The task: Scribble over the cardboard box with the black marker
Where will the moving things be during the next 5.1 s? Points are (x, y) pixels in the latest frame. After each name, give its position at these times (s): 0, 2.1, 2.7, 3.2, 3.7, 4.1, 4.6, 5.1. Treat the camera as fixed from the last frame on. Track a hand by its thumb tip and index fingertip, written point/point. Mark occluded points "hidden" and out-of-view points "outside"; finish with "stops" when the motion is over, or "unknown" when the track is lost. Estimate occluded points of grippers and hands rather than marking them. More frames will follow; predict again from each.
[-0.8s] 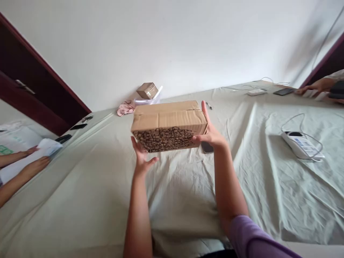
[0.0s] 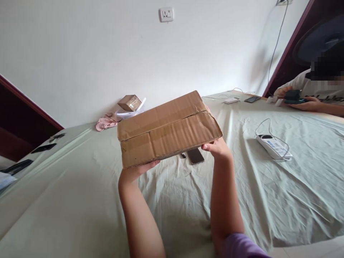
cardboard box with black scribbles: (169, 130) (183, 138) (166, 140) (167, 142) (176, 147) (168, 147) (167, 151) (143, 144)
left hand: (160, 158)/(152, 144) (147, 156)/(142, 127) (137, 144)/(157, 139) unknown
right hand: (201, 148)/(202, 107) (208, 138)/(201, 120) (202, 131)/(202, 106) (187, 129)/(182, 115) (185, 133)/(189, 111) (175, 134)/(176, 115) (176, 138)/(175, 118) (178, 151)/(181, 148)

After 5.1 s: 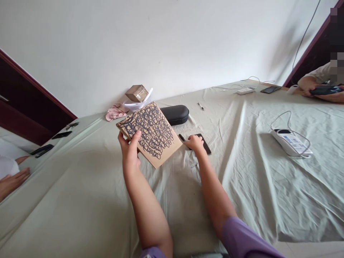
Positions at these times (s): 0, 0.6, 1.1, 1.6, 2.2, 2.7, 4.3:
cardboard box with black scribbles: (150, 134) (144, 132) (144, 132) (143, 132) (141, 132) (140, 132) (137, 137)
black marker: (183, 140) (187, 138) (186, 145) (185, 144) (188, 143) hidden (173, 148)
black marker cap: (181, 137) (183, 137) (182, 144) (182, 143) (184, 142) hidden hidden
left hand: (142, 130)/(127, 128) (132, 131)/(119, 128) (133, 131)/(120, 129) (131, 132)/(119, 130) (130, 132)/(118, 130) (130, 133)/(117, 130) (124, 131)/(123, 131)
right hand: (185, 142)/(188, 140) (190, 140)/(189, 140) (187, 145)/(188, 142) (186, 145)/(187, 146) (190, 146)/(190, 146) unknown

